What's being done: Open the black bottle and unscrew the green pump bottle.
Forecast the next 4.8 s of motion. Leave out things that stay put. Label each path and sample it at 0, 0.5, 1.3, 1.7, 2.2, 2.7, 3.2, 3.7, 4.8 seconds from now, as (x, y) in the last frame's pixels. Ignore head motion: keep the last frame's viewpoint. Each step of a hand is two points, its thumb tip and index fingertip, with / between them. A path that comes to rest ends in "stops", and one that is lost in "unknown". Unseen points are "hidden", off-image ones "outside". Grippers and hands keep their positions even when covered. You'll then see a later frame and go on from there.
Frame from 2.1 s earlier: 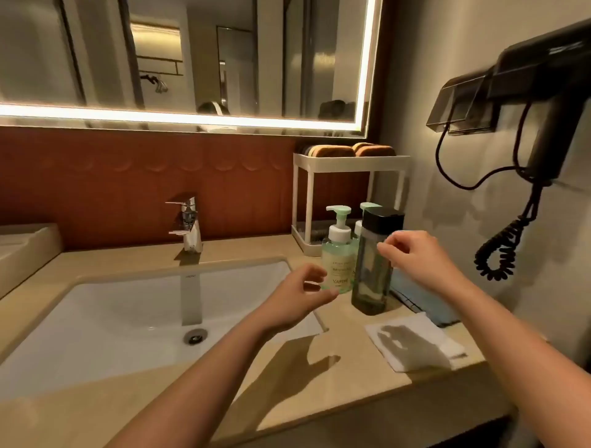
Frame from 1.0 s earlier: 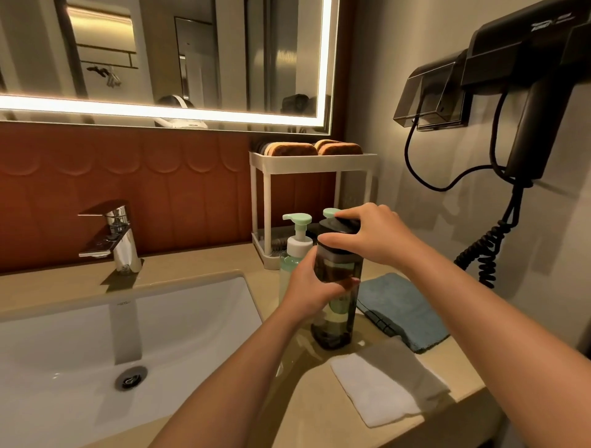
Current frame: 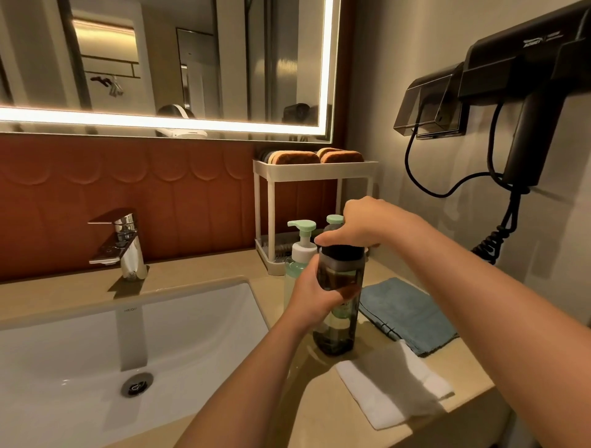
dark translucent water bottle: (338, 306) (338, 306) (338, 306) (337, 307) (338, 306) (339, 306) (339, 298) (346, 287) (345, 260)
black bottle cap: (342, 248) (342, 246) (341, 246) (339, 242) (340, 239) (343, 245) (356, 211) (394, 292) (389, 314)
left hand: (359, 288)/(344, 255) (360, 286)/(342, 254) (358, 290)/(342, 255) (359, 284)/(340, 254) (358, 287)/(343, 258) (359, 288)/(341, 255) (357, 284)/(339, 251) (368, 272)/(335, 243) (315, 271)/(301, 263)
right hand: (313, 237)/(343, 230) (316, 241)/(327, 220) (306, 244)/(334, 224) (319, 254)/(313, 219) (326, 253)/(318, 228) (308, 244)/(332, 229) (342, 233)/(333, 196) (375, 291)/(395, 281) (309, 232)/(315, 212)

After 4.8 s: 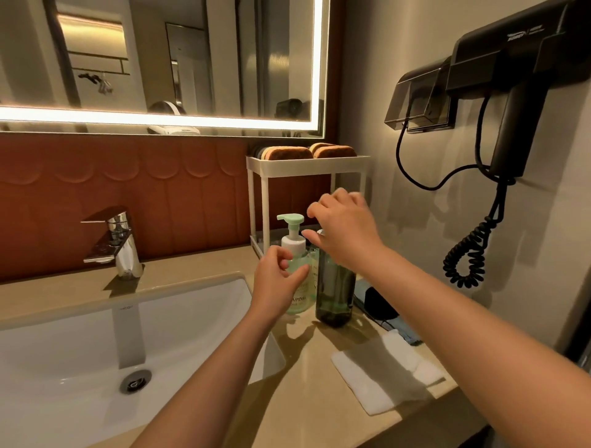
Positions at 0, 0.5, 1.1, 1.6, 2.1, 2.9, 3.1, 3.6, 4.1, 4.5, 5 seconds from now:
pale green soap bottle: (300, 285) (281, 274) (259, 341) (269, 373) (276, 373) (271, 401) (267, 393) (266, 397) (271, 400) stops
green and white pump head: (293, 235) (288, 235) (277, 268) (294, 271) (297, 273) (297, 279) stops
left hand: (308, 263)/(294, 256) (310, 269)/(279, 245) (305, 313)/(280, 277) (319, 330)/(291, 288) (318, 335)/(297, 291) (325, 330)/(302, 293) (324, 329)/(302, 284) (323, 335)/(302, 288) (325, 333)/(300, 287) stops
right hand: (301, 225)/(307, 206) (277, 217)/(294, 215) (267, 250)/(274, 237) (264, 292)/(298, 286) (271, 297)/(291, 282) (271, 298)/(286, 292) (291, 304)/(279, 277) (280, 309)/(281, 273) (288, 314)/(285, 271) (283, 311)/(285, 267) (278, 313)/(293, 268)

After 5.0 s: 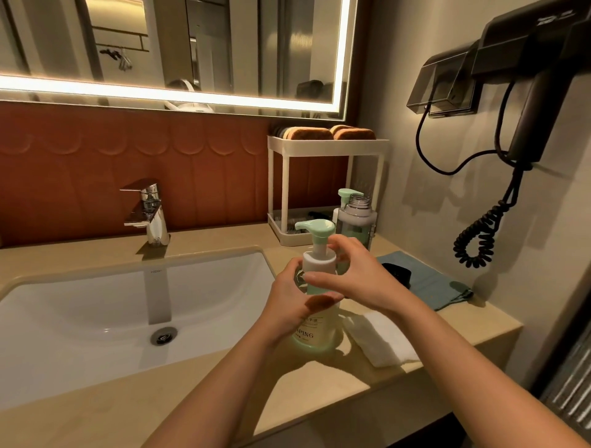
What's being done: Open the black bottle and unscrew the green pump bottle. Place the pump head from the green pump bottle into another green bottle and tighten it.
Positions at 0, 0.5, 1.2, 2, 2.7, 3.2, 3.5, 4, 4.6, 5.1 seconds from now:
pale green soap bottle: (315, 313) (317, 316) (318, 307) (310, 278) (307, 263) (305, 251) (308, 246) (299, 247) stops
green and white pump head: (319, 249) (321, 248) (362, 220) (416, 251) (375, 288) stops
pale green soap bottle: (330, 244) (330, 244) (330, 244) (330, 244) (330, 244) (330, 244) (330, 244) (330, 244) (340, 155) (309, 221)
green and white pump head: (344, 201) (344, 201) (344, 201) (344, 201) (344, 201) (344, 201) (344, 201) (340, 202) (347, 112) (319, 149)
left hand: (344, 296)/(319, 258) (340, 298)/(322, 259) (344, 292)/(312, 257) (332, 261)/(297, 236) (324, 249)/(296, 228) (316, 236)/(288, 216) (315, 227)/(283, 211) (305, 205)/(289, 197) (326, 172)/(303, 152) (332, 226)/(306, 194)
right hand: (302, 275)/(314, 238) (296, 273)/(316, 245) (348, 231)/(349, 218) (409, 240)/(409, 253) (361, 286)/(379, 292) (387, 256)/(399, 273) (371, 181)/(372, 183) (332, 193)/(336, 191) (336, 97)/(335, 90) (310, 118)/(301, 120)

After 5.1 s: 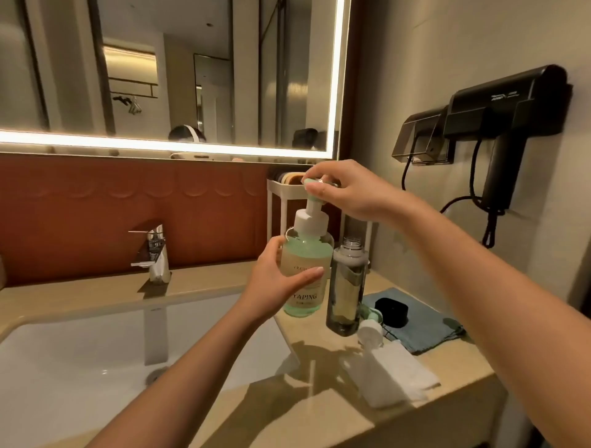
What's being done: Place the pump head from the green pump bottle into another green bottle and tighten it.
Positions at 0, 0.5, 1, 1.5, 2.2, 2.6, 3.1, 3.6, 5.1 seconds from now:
pale green soap bottle: (305, 273) (306, 370) (310, 369) (310, 364) (308, 368) stops
green and white pump head: (312, 209) (306, 301) (313, 299) (313, 296) (312, 302) (315, 297) stops
left hand: (326, 272)/(302, 241) (326, 352)/(300, 312) (334, 355)/(309, 312) (330, 357)/(307, 314) (329, 364)/(319, 317) (325, 371)/(318, 321) (324, 372)/(318, 322) (329, 371)/(319, 319) (329, 374)/(319, 326)
right hand: (304, 179)/(297, 179) (296, 276)/(288, 266) (292, 328)/(311, 297) (291, 323)/(299, 295) (302, 332)/(289, 297) (287, 320)/(308, 283) (288, 321)/(307, 289) (298, 322)/(303, 291) (298, 332)/(306, 290)

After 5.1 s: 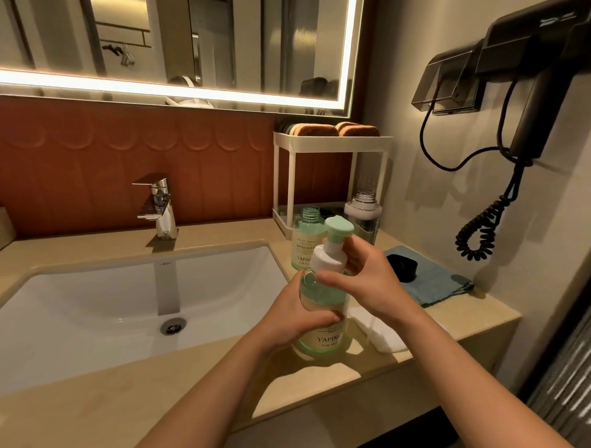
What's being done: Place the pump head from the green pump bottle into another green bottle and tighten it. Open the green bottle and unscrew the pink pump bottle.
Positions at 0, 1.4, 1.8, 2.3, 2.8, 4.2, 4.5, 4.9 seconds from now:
pale green soap bottle: (322, 314) (322, 292) (319, 267) (322, 256) (324, 253) hidden hidden hidden
green and white pump head: (331, 247) (429, 229) (411, 268) (401, 284) (400, 286) hidden hidden hidden
left hand: (341, 318)/(331, 274) (346, 293)/(320, 255) (335, 265)/(306, 240) (334, 250)/(303, 232) (318, 252)/(291, 241) outside outside outside
right hand: (312, 277)/(320, 237) (430, 227)/(419, 225) (399, 260)/(408, 284) (386, 281)/(409, 299) (395, 276)/(411, 270) outside outside outside

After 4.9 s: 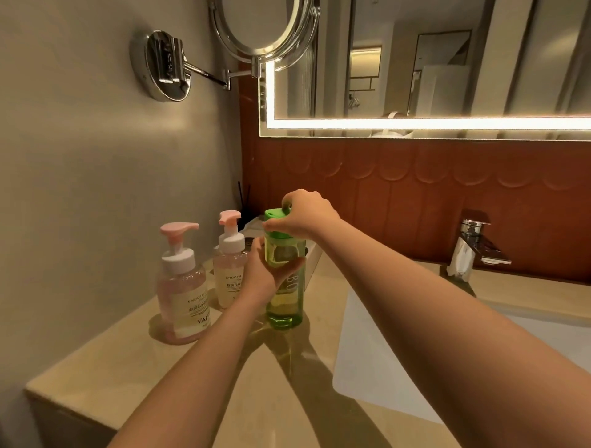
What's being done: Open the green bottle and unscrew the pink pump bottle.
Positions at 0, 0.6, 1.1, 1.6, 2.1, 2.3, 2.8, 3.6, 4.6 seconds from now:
lime green water bottle: (285, 282) (293, 321) (295, 327) (296, 331) (297, 332) (297, 332) (297, 330) (297, 323) (292, 283)
lime green bottle cap: (279, 223) (288, 246) (290, 251) (294, 252) (298, 254) (300, 254) (300, 253) (301, 251) (352, 269)
left hand: (302, 238)/(277, 232) (312, 296)/(297, 274) (323, 308)/(301, 280) (322, 313)/(297, 279) (330, 313)/(293, 274) (333, 319)/(300, 276) (329, 319)/(287, 276) (327, 308)/(283, 273) (312, 270)/(287, 255)
right hand: (260, 220)/(281, 212) (261, 245)/(286, 226) (260, 251)/(287, 233) (270, 246)/(291, 232) (253, 254)/(286, 241) (260, 254)/(276, 239) (265, 252)/(263, 227) (263, 252)/(275, 227) (325, 267)/(343, 244)

